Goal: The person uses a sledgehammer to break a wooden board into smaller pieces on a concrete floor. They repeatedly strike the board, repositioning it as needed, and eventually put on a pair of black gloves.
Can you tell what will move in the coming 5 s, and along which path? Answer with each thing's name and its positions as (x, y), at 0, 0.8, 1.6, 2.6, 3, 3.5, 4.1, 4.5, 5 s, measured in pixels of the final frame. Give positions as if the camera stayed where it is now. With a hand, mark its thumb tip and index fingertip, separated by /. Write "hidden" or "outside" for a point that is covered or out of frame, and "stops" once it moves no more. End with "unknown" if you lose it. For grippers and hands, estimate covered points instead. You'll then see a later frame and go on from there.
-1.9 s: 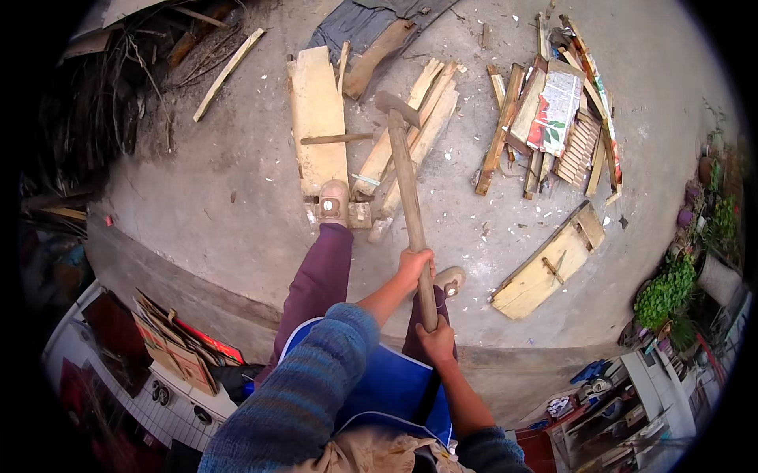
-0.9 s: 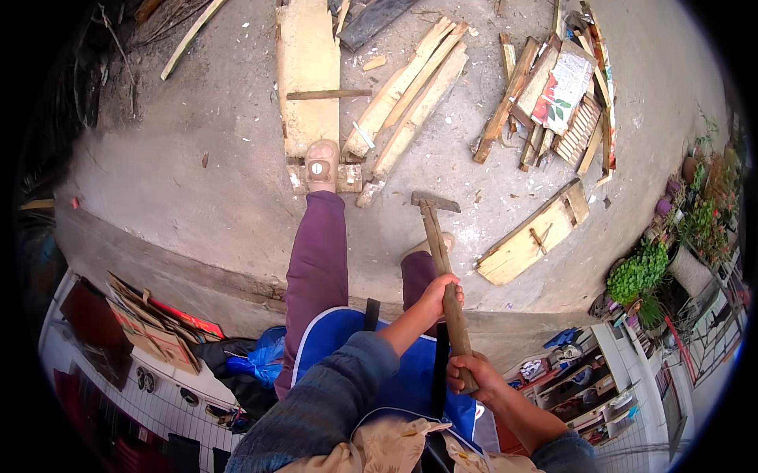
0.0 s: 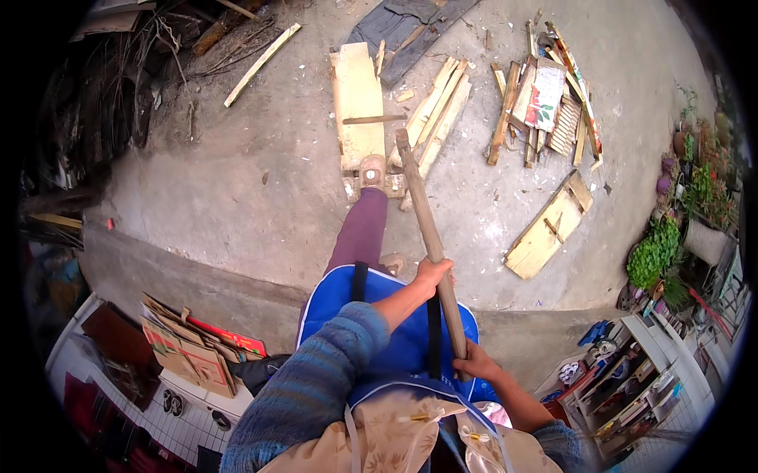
long-handled sledgehammer: (426, 225) (380, 185) outside (388, 98) (440, 104) (391, 120) (402, 124) (443, 190) (509, 229)
split wooden plank with crosspiece: hidden hidden hidden (376, 106) (376, 106) (376, 106) (376, 106) (420, 125) (413, 128)
left hand: (453, 263)/(447, 261) (403, 227)/(401, 230) outside (413, 109)/(410, 111) (469, 122)/(469, 125) (410, 145)/(402, 149) (422, 144)/(419, 148) (481, 207)/(483, 211) (483, 258)/(475, 264)
right hand: (451, 360)/(451, 348) (403, 306)/(411, 299) outside (438, 167)/(440, 163) (497, 186)/(502, 181) (422, 223)/(427, 226) (445, 208)/(450, 206) (521, 265)/(527, 257) (539, 304)/(546, 296)

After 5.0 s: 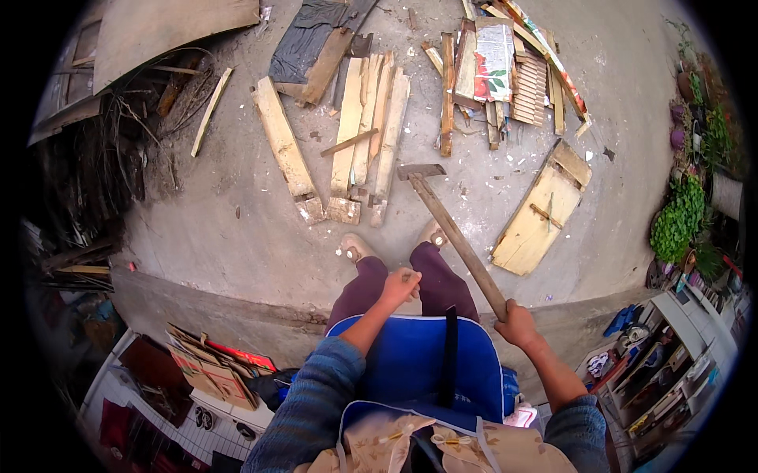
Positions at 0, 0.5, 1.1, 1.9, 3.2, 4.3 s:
long-handled sledgehammer: (454, 234) (482, 232) (472, 223) (467, 220) (486, 235) (512, 260)
pale wooden board (main piece): (284, 148) (284, 148) (301, 150) (287, 127) (258, 244) (420, 108)
split wooden plank with crosspiece: (347, 136) (347, 136) (347, 136) (330, 159) (229, 318) (494, 124)
left hand: (421, 273)/(417, 278) (322, 222)/(309, 223) (321, 206)/(311, 204) (279, 212)/(275, 209) (214, 290)/(208, 276) (439, 208)/(432, 199)
right hand: (498, 322)/(508, 312) (533, 299)/(545, 291) (521, 273)/(531, 267) (502, 259)/(507, 256) (496, 244)/(505, 244) (521, 301)/(528, 295)

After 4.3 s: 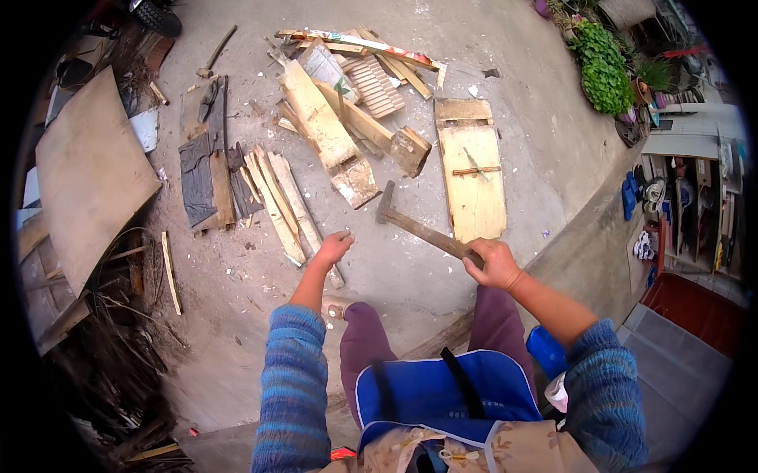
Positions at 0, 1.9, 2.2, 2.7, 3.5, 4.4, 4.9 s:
long-handled sledgehammer: (426, 233) (397, 262) (417, 259) (432, 281) (412, 260) (389, 262) (383, 281)
wide wooden board with blue poster on one side: (473, 169) (473, 169) (479, 173) (468, 161) (258, 328) (241, 267) (241, 267)
left hand: (353, 238)/(348, 235) (434, 224)/(438, 234) (477, 223)/(460, 222) (463, 201)/(454, 197) (275, 383)/(270, 379) (311, 430)/(312, 426) (245, 418)/(246, 411)
right hand: (468, 261)/(471, 251) (451, 371)/(441, 365) (466, 346)/(455, 347) (466, 343)/(467, 347) (469, 279)/(468, 281) (425, 281)/(431, 273) (404, 312)/(413, 299)

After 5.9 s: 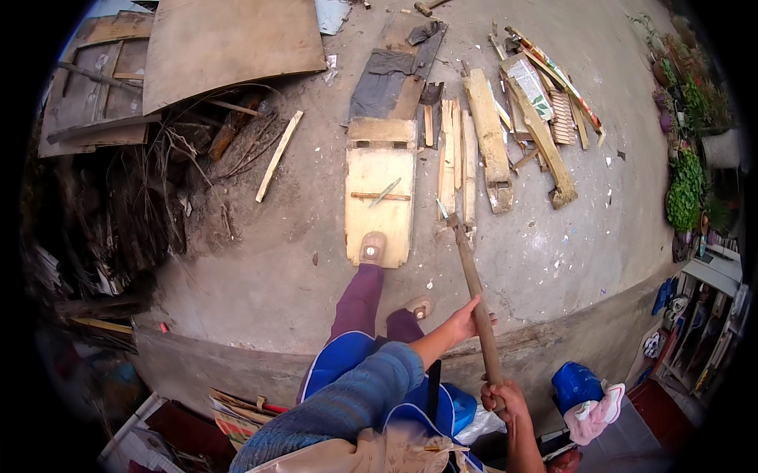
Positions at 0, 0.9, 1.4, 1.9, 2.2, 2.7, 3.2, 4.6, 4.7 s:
long-handled sledgehammer: (475, 290) (398, 161) (388, 170) (433, 170) (423, 174) (456, 201) (454, 316) (433, 300) (434, 300)
left hand: (472, 303)/(476, 317) (403, 173)/(399, 171) (391, 201)/(385, 205) (452, 193)/(449, 197) (431, 184)/(427, 186) (364, 188)/(359, 189) (289, 245)/(286, 243) (369, 143)/(372, 137) (357, 157)/(365, 148)
right hand: (490, 386)/(484, 377) (377, 245)/(382, 246) (365, 262)/(366, 268) (461, 255)/(464, 256) (418, 254)/(421, 256) (464, 258)/(457, 256) (449, 354)/(446, 356) (433, 356)/(433, 354) (435, 358)/(435, 355)

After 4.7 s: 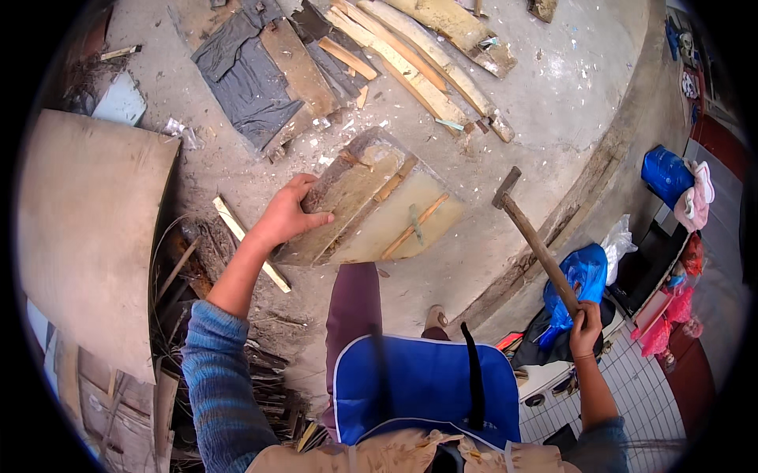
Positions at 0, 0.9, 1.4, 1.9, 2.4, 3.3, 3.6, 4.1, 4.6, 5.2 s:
long-handled sledgehammer: (539, 248) (568, 280) (564, 272) (546, 275) (439, 322) (304, 265) hidden (361, 166) (328, 167) (391, 158)
wide wooden board with blue poster on one side: (373, 207) (327, 182) stops
left hand: (329, 217)/(322, 190) (382, 293)/(385, 271) (374, 351)/(354, 345) (480, 320)/(477, 309) (470, 327)/(471, 325) (413, 336)/(405, 331) unknown
right hand: (583, 311)/(581, 309) (595, 281)/(595, 278) (587, 275)/(588, 271) (568, 314)/(570, 310) (522, 410)/(506, 418) (422, 355)/(428, 341) unknown

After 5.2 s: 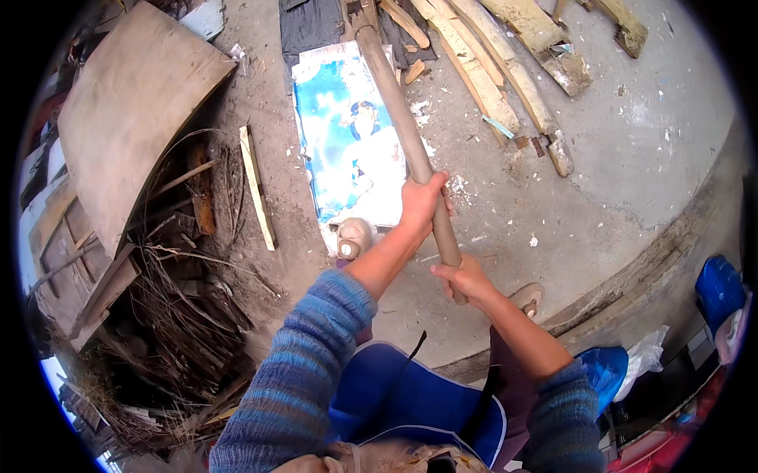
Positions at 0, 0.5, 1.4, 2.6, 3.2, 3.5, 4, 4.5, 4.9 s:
long-handled sledgehammer: (405, 128) (260, 90) hidden (360, 133) (331, 181) (323, 166) (275, 118) hidden (362, 146)
left hand: (443, 171)/(438, 177) (293, 108)/(284, 113) unknown
right hand: (431, 270)/(438, 265) (188, 219)/(211, 200) unknown

